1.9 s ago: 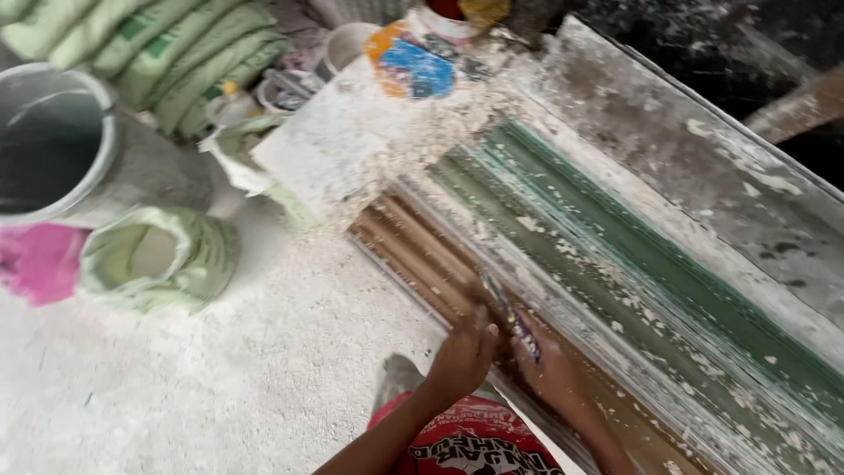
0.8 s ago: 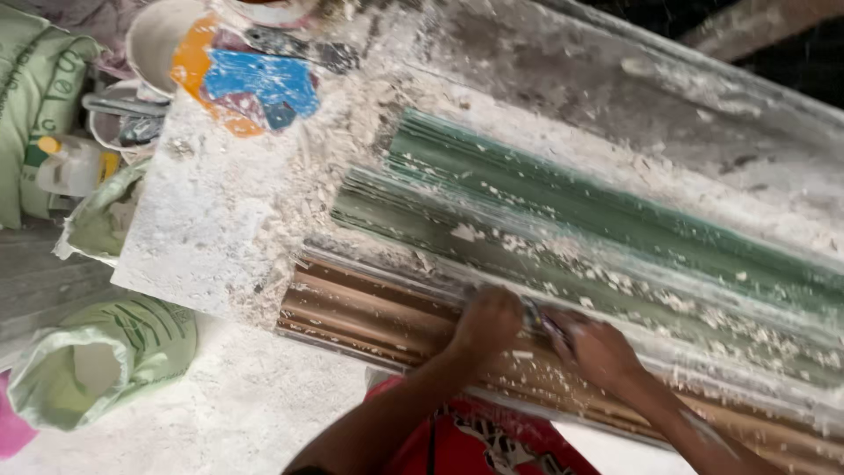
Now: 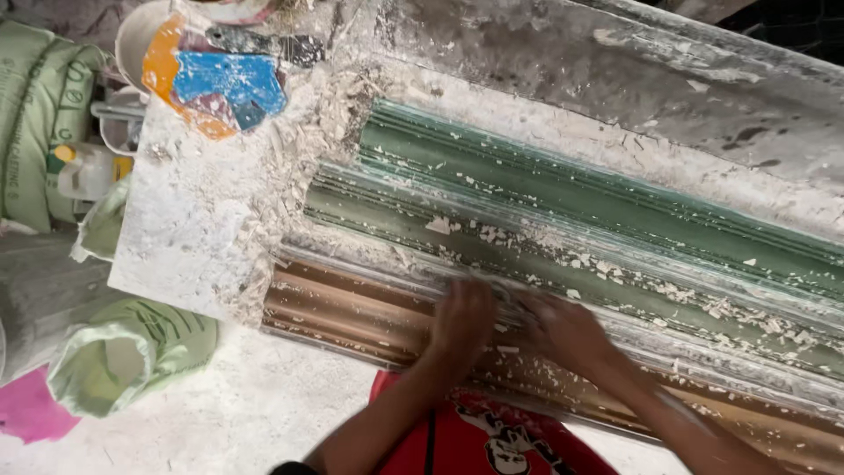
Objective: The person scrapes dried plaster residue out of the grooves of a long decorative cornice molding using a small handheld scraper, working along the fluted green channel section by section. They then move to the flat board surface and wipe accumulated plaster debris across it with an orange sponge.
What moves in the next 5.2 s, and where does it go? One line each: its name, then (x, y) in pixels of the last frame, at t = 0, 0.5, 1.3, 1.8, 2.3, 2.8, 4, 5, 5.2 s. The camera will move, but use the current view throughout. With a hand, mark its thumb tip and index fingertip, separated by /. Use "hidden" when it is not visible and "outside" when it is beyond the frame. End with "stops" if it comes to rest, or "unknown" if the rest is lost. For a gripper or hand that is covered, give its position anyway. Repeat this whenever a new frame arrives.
small metal scraper with purple handle: (509, 305) (414, 272) (435, 266) (455, 265) (518, 291) (606, 309) (661, 318) (723, 358) (798, 378)
left hand: (468, 312)/(464, 286) (398, 291)/(393, 258) (435, 276)/(459, 261) (446, 267)/(486, 270) (508, 298)/(544, 291) (588, 309)/(604, 303) (642, 316)/(651, 306) (713, 356)/(733, 349) (790, 381)/(789, 364)
right hand: (500, 315)/(497, 286) (437, 287)/(433, 262) (651, 346)/(682, 339) (645, 349)/(671, 341) (644, 349)/(674, 343) (643, 352)/(667, 344) outside (826, 415)/outside (832, 412)/outside

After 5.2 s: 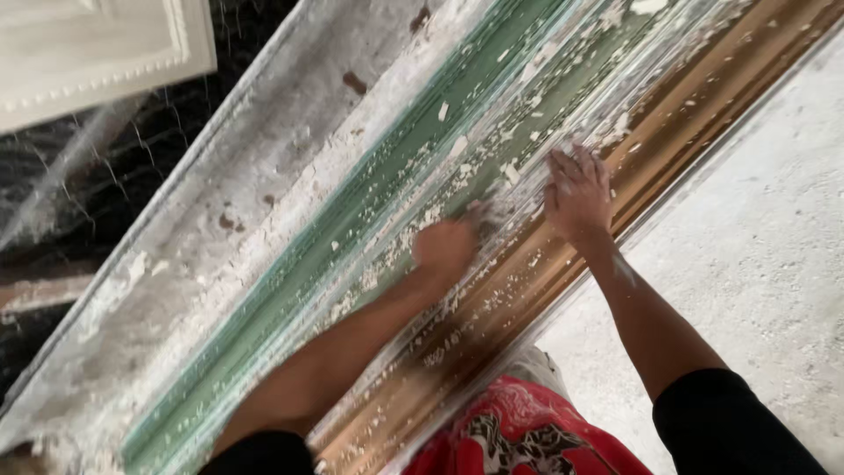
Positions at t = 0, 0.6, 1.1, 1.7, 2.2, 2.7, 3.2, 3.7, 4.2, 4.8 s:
small metal scraper with purple handle: (472, 220) (520, 167) (559, 114) (605, 70) (641, 30) (652, 21) outside outside outside (695, 43)
left hand: (463, 234)/(463, 218) (512, 171)/(512, 161) (549, 137)/(551, 108) (586, 89)/(590, 71) (611, 57)/(622, 30) (630, 42)/(638, 23) (658, 25)/outside (680, 16)/outside outside (708, 60)/(674, 50)
right hand: (550, 179)/(549, 153) (535, 199)/(542, 186) (696, 27)/outside (694, 37)/outside (686, 51)/(685, 22) outside outside outside outside outside

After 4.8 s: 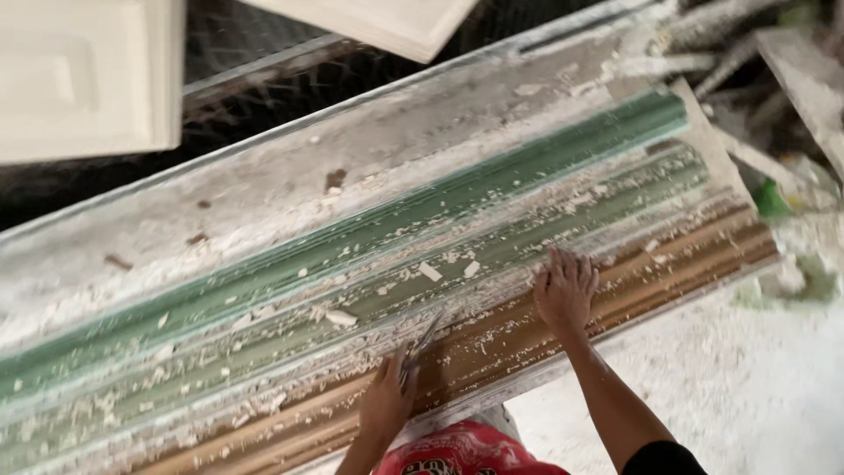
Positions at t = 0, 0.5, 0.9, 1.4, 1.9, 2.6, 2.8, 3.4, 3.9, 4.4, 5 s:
small metal scraper with purple handle: (415, 351) outside outside outside outside hidden hidden hidden hidden hidden hidden
long dark green cornice mold: (336, 231) (336, 231) (336, 231) (336, 231) (336, 231) outside outside outside (45, 400) (17, 318) (50, 332)
left hand: (413, 371)/(403, 346) outside outside outside outside outside outside outside outside outside outside
right hand: (546, 270)/(556, 246) (344, 405)/(355, 402) outside outside outside outside outside/(3, 409) outside (39, 388)/(113, 369) (176, 229)/(193, 232) (195, 221)/(224, 219)

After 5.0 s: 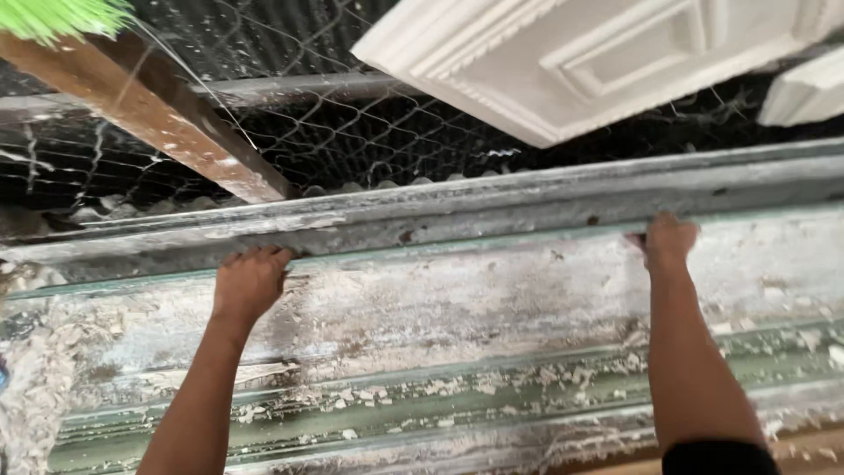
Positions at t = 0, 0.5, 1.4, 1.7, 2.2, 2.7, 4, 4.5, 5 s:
long dark green cornice mold: (455, 270) (439, 257) (475, 277) (475, 277) (475, 277) (475, 277) (480, 275) (499, 296) (508, 256)
long olive green cornice mold: (462, 393) (462, 393) (438, 447) (443, 448) (458, 372) (441, 394) (471, 296) (494, 329) (506, 288)
left hand: (290, 263)/(291, 249) (288, 258)/(281, 225) (52, 422)/(42, 413) (91, 408)/(83, 415) outside (336, 422)/(359, 392) (376, 296)/(355, 280) (356, 336)/(360, 325) (346, 284)/(345, 278)
right hand: (660, 198)/(669, 202) (613, 254)/(627, 241) (509, 394)/(521, 392) (522, 380)/(528, 387) (491, 348)/(485, 366) (529, 374)/(567, 375) (634, 272)/(652, 278) (671, 282)/(667, 276) (676, 229)/(687, 254)

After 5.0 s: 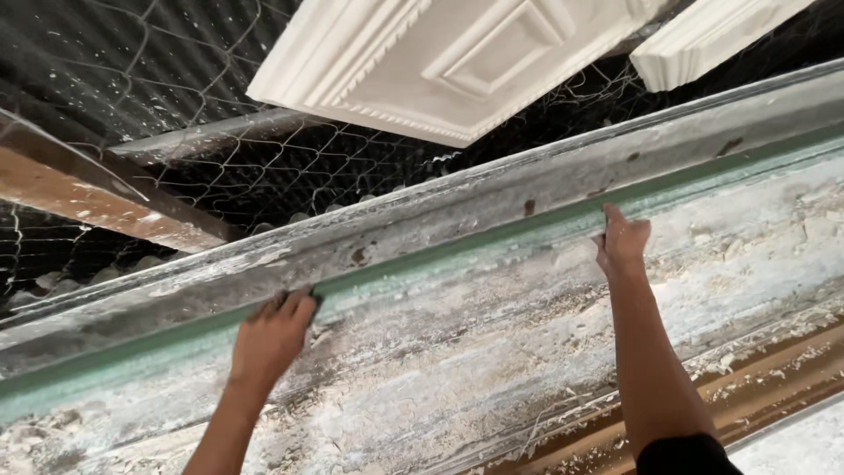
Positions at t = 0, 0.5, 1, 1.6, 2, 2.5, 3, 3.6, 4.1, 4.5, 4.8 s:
long dark green cornice mold: (455, 253) (447, 232) (427, 218) (413, 232) stops
long olive green cornice mold: (462, 284) (451, 262) (433, 243) (423, 252) stops
long brown cornice mold: (686, 406) (686, 406) (686, 406) outside outside outside (449, 436) (466, 463) (507, 434) (472, 265) (448, 273)
left hand: (306, 313)/(304, 307) (311, 286)/(304, 265) (296, 285)/(281, 244) outside outside outside outside outside outside (235, 354)/(262, 319) (255, 326)/(257, 311)
right hand: (602, 198)/(617, 218) (583, 170)/(607, 183) (514, 280)/(517, 264) outside/(549, 470) outside outside (476, 394)/(540, 395) (492, 425)/(552, 409) (742, 344)/(747, 358) (692, 183)/(699, 188) (649, 181)/(668, 192)

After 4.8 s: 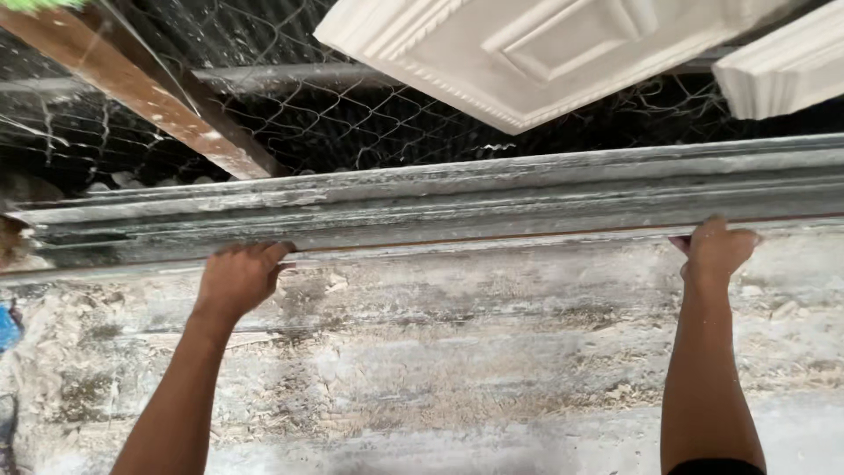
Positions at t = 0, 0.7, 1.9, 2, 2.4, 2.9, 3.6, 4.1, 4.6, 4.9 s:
small metal scraper with purple handle: outside outside outside outside outside outside outside outside (75, 463) outside
long brown cornice mold: (475, 257) (357, 250) (34, 316) stops
left hand: (286, 262)/(290, 249) (295, 207)/(279, 182) outside outside outside outside outside outside (108, 457)/(130, 455) outside/(29, 434)
right hand: (716, 213)/(736, 230) (593, 202)/(603, 192) outside outside outside outside outside (205, 474)/(226, 457) outside/(240, 462) outside/(240, 461)

